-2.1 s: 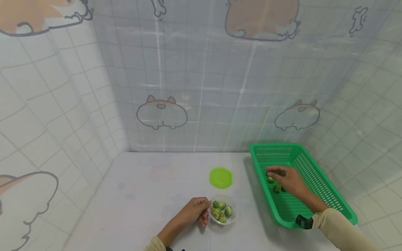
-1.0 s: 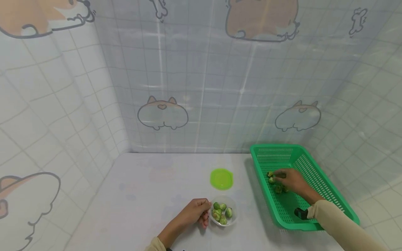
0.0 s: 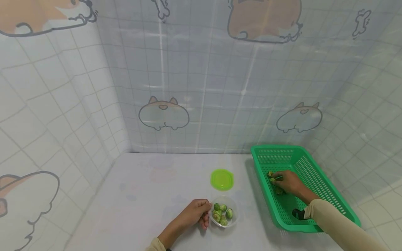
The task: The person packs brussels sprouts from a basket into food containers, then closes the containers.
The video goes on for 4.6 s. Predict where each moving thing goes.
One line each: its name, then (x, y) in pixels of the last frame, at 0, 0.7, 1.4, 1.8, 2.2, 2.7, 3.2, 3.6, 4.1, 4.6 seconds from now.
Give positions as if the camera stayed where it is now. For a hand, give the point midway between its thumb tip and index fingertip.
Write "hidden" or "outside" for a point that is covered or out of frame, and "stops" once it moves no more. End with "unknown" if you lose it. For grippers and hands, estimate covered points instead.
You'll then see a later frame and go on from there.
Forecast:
light green brussels sprout: (273, 180) (273, 179) (273, 176) (272, 175) (268, 176) (264, 175) (252, 182) (242, 189) (233, 198) (228, 203)
right hand: (269, 183) (270, 181) (270, 178) (269, 176) (265, 177) (260, 177) (248, 184) (239, 191) (229, 199) (222, 205)

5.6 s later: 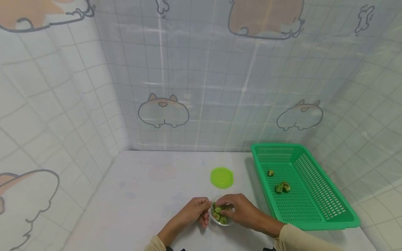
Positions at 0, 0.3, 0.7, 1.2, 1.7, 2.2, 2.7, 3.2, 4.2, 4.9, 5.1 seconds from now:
right hand: (213, 212) (213, 213) (213, 213) (215, 210) (221, 205) (229, 197) (241, 187) (257, 170) (269, 170) (265, 173) (265, 173)

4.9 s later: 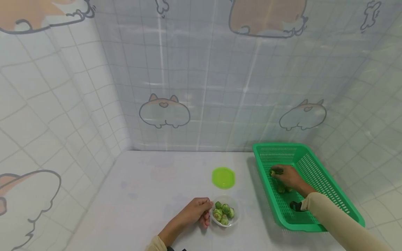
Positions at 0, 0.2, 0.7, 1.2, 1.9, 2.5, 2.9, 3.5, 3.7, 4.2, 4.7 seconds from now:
small brussels sprout: (273, 173) (272, 173) (273, 173) (274, 173) (275, 172) (272, 171) (270, 169) (265, 169) (263, 170) (251, 181) (241, 192)
right hand: (268, 174) (268, 174) (268, 174) (270, 174) (270, 173) (267, 171) (266, 170) (262, 170) (258, 171) (246, 182) (236, 194)

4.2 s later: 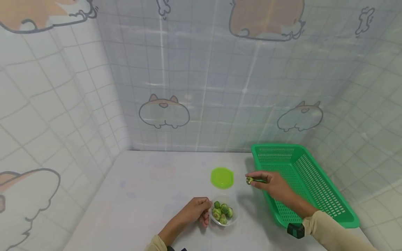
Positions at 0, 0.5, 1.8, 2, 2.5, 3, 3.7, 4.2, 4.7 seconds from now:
small brussels sprout: (249, 181) (240, 191) (229, 217) stops
right hand: (244, 181) (235, 193) (223, 218) (224, 218) (224, 218) (230, 210) (255, 184) (274, 180) (285, 183)

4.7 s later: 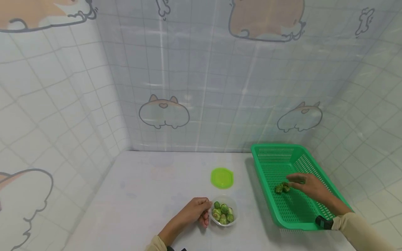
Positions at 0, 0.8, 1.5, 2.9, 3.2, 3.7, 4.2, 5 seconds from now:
large leafy brussels sprout: (286, 187) (285, 186) (285, 184) (282, 179) (281, 178) (276, 177) (268, 180) (252, 188)
right hand: (284, 183) (280, 185) (281, 187) (277, 180) (276, 179) (272, 178) (262, 180) (246, 189)

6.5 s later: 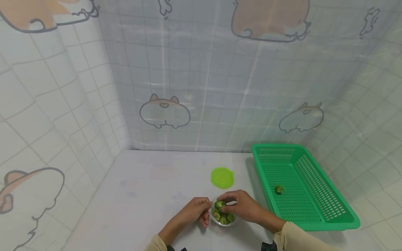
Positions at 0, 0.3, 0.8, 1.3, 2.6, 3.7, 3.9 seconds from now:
right hand: (213, 207) (211, 209) (210, 211) (210, 211) (227, 198) (267, 178) (271, 178)

